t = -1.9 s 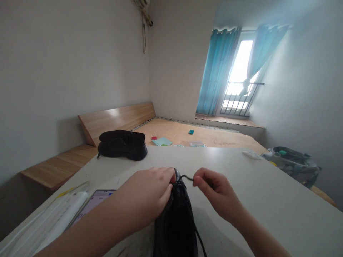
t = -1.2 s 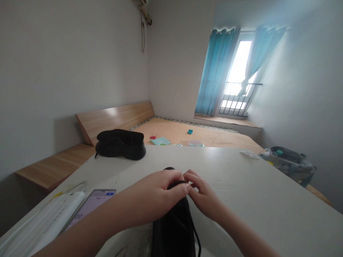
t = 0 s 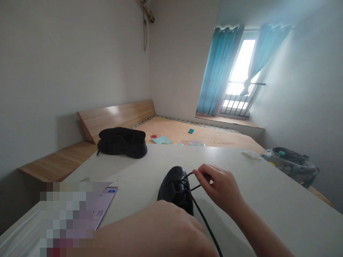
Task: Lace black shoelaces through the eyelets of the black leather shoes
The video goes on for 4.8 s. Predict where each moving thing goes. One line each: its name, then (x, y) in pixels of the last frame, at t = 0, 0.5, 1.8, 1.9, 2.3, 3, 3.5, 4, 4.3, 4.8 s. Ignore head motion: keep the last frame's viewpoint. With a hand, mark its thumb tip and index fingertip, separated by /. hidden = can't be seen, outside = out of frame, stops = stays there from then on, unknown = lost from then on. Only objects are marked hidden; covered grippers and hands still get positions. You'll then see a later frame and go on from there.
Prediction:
black leather shoe: (176, 196) (175, 224) (177, 221) (177, 221) (177, 218) (176, 223) (176, 218) stops
black shoelace: (193, 186) (197, 170) (194, 169) (194, 174) (145, 170) (197, 162) (190, 184) (187, 163) (194, 152) (185, 178)
left hand: outside (179, 187)/(188, 175) (181, 172)/(180, 181) (181, 167)/(182, 175) (162, 141)/(172, 158) (177, 187)/(185, 172) (164, 183)/(164, 189) (177, 158)/(177, 166) (174, 140)/(177, 160) (170, 182)/(168, 187)
right hand: (194, 171)/(202, 182) (196, 176)/(195, 181) (203, 169)/(201, 175) (200, 174)/(195, 183) (183, 176)/(182, 179) (203, 165)/(195, 167) (189, 182)/(199, 192) (188, 187)/(193, 191) (205, 160)/(203, 170) (188, 189)/(193, 194)

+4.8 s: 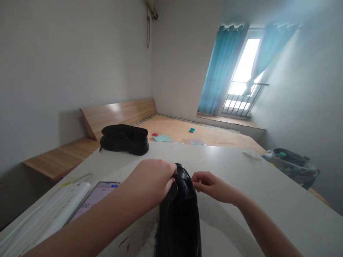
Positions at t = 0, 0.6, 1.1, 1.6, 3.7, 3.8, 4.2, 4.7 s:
black leather shoe: (179, 214) (179, 213) (181, 220) (182, 231) (177, 216) (177, 216) (181, 224) (182, 220)
black shoelace: (188, 175) (198, 169) (198, 180) (212, 184) (198, 179) stops
left hand: (173, 178)/(170, 183) (162, 170)/(168, 171) (190, 179)/(193, 179) (199, 212)/(204, 187) (162, 191)/(167, 187) (162, 191)/(169, 186) (166, 195)/(178, 186) (175, 210)/(184, 191)
right hand: (190, 186)/(194, 191) (197, 171)/(199, 178) (195, 170)/(185, 170) (203, 171)/(201, 170) unknown

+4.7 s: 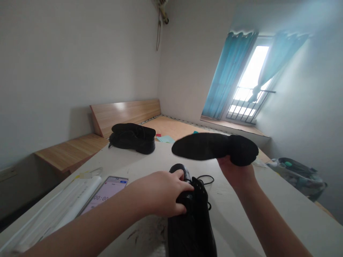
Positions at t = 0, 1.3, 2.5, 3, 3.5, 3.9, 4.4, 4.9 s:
black leather shoe: (190, 218) (187, 225) hidden (181, 203) (181, 205) (180, 202) stops
black shoelace: (205, 181) hidden (210, 172) hidden hidden hidden hidden hidden
left hand: (183, 208)/(191, 191) (180, 198)/(177, 209) unknown

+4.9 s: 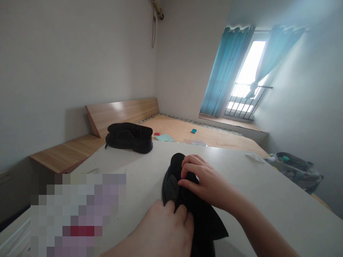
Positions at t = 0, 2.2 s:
black leather shoe: (178, 201) (188, 195)
black insole: (197, 200) (188, 170)
right hand: (180, 182)/(183, 182) (207, 215)/(213, 198)

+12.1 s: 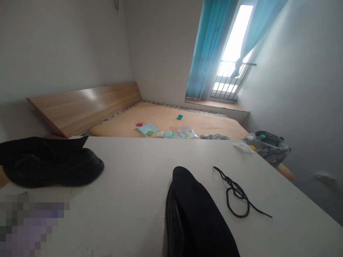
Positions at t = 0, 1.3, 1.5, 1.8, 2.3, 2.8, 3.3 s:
black leather shoe: (180, 225) (180, 225) (182, 229) (190, 246) (182, 242) (183, 244) (185, 247)
black insole: (203, 214) (203, 214) (201, 216) (196, 222) (187, 210) (186, 206) (207, 203)

